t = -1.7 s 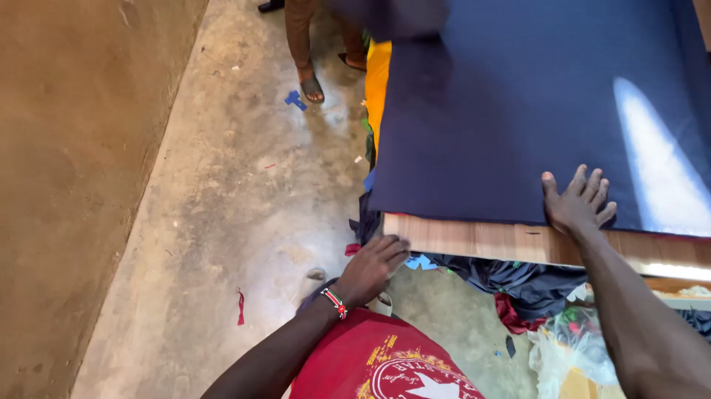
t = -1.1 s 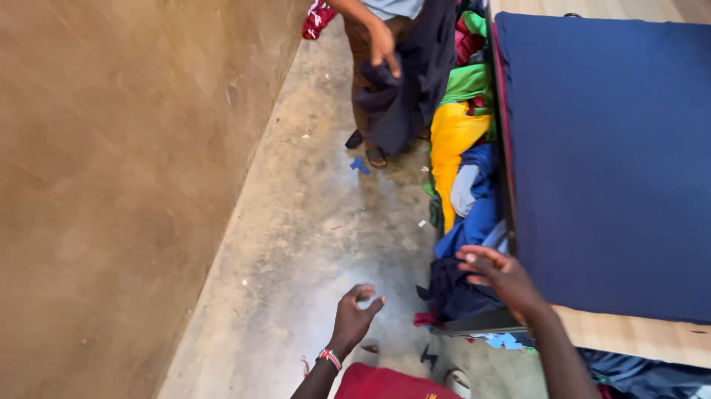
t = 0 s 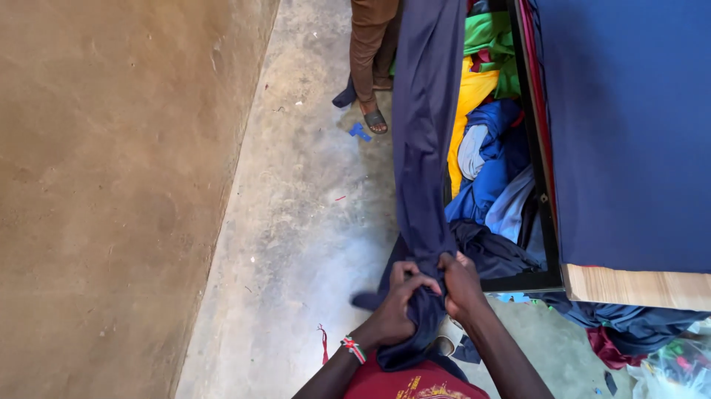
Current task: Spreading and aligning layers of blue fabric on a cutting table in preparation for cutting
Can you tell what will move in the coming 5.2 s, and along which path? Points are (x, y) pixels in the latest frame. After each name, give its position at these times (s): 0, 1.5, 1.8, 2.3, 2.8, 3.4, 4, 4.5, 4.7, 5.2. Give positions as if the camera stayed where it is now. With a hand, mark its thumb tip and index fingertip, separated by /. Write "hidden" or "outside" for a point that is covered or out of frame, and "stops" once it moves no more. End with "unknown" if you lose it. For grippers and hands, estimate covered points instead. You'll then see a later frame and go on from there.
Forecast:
long navy blue fabric sheet: (425, 155) (413, 151) (390, 152) (396, 166) (391, 155) (395, 142) (381, 162) (401, 168) (389, 176) (373, 165)
left hand: (426, 316)/(438, 293) (433, 264)/(432, 284) (416, 268)/(403, 288) (290, 258)/(300, 276) (435, 252)/(419, 265) (399, 213)/(390, 215) (377, 290)/(375, 280) (368, 261)/(367, 277) (399, 308)/(384, 302) (415, 289)/(414, 274)
right hand: (439, 266)/(440, 258) (446, 259)/(447, 262) (478, 258)/(470, 261) (534, 285)/(532, 276) (449, 285)/(439, 285) (466, 287)/(462, 283) (518, 282)/(511, 281) (503, 263)/(520, 298) (466, 267)/(467, 288) (416, 282)/(417, 287)

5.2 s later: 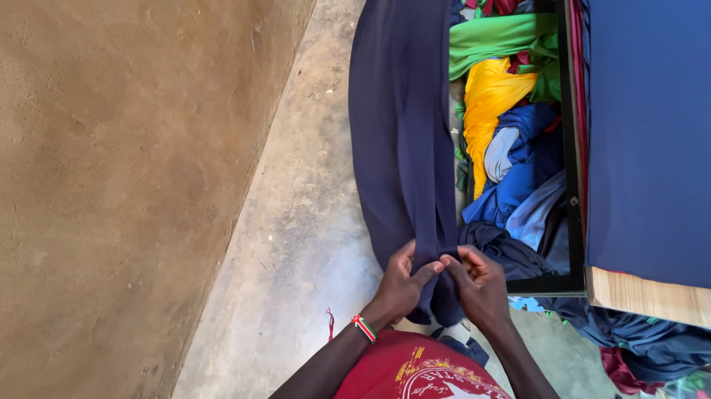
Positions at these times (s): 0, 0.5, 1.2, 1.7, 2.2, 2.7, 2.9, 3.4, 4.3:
long navy blue fabric sheet: (409, 144) (427, 150) (456, 124) (432, 124) (437, 127) (434, 128) (440, 126) (440, 130) (434, 125)
left hand: (443, 262)/(443, 249) (433, 254)/(433, 251) (431, 207)/(429, 227) (439, 223)/(441, 223) (445, 213)/(441, 215) (441, 211)/(440, 214) (444, 211)/(441, 215) (441, 229)/(439, 226) (434, 229)/(441, 229)
right hand: (444, 257)/(444, 262) (441, 252)/(443, 252) (496, 214)/(486, 226) (445, 237)/(450, 231) (444, 236)/(450, 233) (443, 236)/(449, 232) (444, 238)/(450, 228) (447, 238)/(453, 228) (433, 242)/(440, 234)

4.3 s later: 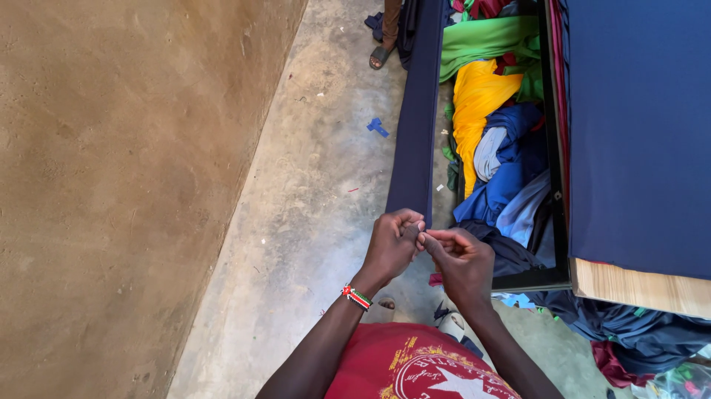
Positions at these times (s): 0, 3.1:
long navy blue fabric sheet: (418, 122) (387, 46)
left hand: (421, 225)/(428, 224) (121, 58)/(126, 64)
right hand: (420, 237)/(426, 228) (572, 157)/(578, 183)

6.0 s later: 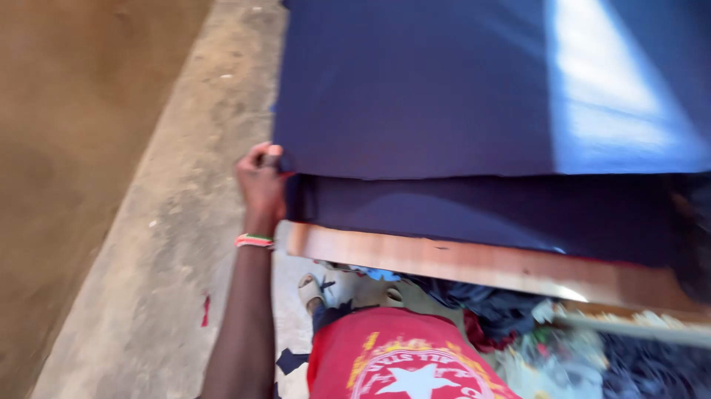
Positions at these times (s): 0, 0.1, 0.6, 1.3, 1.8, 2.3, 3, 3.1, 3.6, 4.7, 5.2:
long navy blue fabric sheet: (472, 83) (492, 94) (488, 103) (488, 112) (492, 126) (493, 148) (489, 151) (490, 150) (483, 139) (493, 130) (400, 87)
left hand: (280, 149)/(280, 146) (291, 156)/(291, 159) (292, 158)/(290, 163) (267, 179)/(262, 182) (274, 195)/(268, 197) (276, 195)/(276, 200) (280, 204)/(280, 208) (280, 204)/(280, 207) (272, 207)/(277, 192) (424, 186)/(393, 146) (394, 179)/(392, 160)
right hand: (706, 140)/outside (709, 124)/outside (684, 170)/(694, 179) (676, 214)/(692, 218) (682, 230)/(697, 242) (678, 232)/(692, 242) (682, 238)/(688, 242) (682, 238)/(689, 243) (679, 240)/(688, 247) (621, 214)/(674, 200) (437, 124)/(450, 123)

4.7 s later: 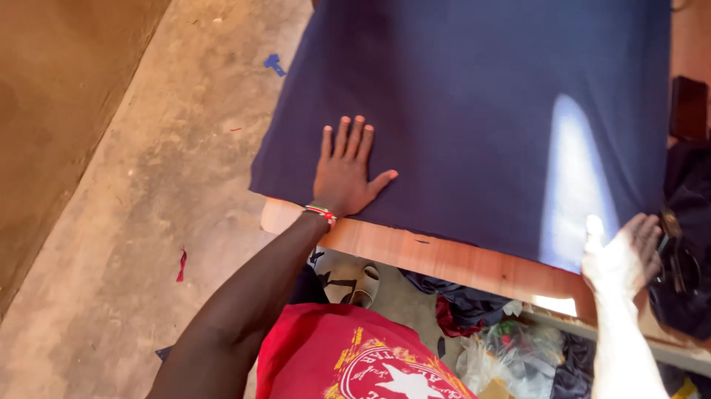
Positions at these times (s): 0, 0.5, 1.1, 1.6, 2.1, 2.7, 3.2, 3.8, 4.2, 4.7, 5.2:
long navy blue fabric sheet: (478, 122) (385, 60) (379, 38) (413, 38) (392, 4) outside outside outside outside outside outside
left hand: (395, 173)/(369, 125) (366, 161)/(367, 140) (252, 115)/(259, 124) (287, 77)/(289, 91) (296, 63)/(283, 70) (270, 48)/(285, 48) (261, 76)/(263, 71) (279, 84)/(297, 79) (291, 81)/(295, 84) (303, 77)/(304, 83) (307, 78)/(303, 88)
right hand: (590, 227)/(644, 220) (421, 107)/(436, 108) (264, 101)/(308, 85) (266, 97)/(295, 98) (281, 84)/(290, 88) (287, 67)/(302, 80) (273, 122)/(282, 122) (278, 123)/(293, 126) (275, 120)/(291, 121) (247, 68)/(265, 67) (289, 82)/(299, 90)

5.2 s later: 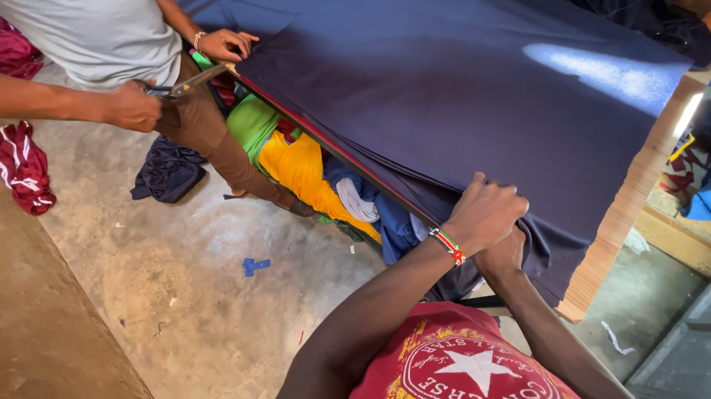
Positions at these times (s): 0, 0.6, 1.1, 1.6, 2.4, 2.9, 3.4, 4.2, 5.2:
left hand: (506, 211)/(510, 218) (507, 204)/(512, 219) (513, 205)/(510, 207) (516, 205)/(510, 203) (514, 205)/(507, 203) (511, 209)/(505, 206) (504, 238)/(505, 226) (506, 223)/(516, 219) (509, 229)/(512, 225)
right hand: (454, 236)/(457, 231) (462, 228)/(466, 225) (480, 226)/(486, 225) (502, 240)/(502, 234) (488, 252)/(498, 242) (491, 248)/(494, 237) (503, 246)/(506, 239) (455, 263)/(482, 235) (513, 254)/(542, 256)

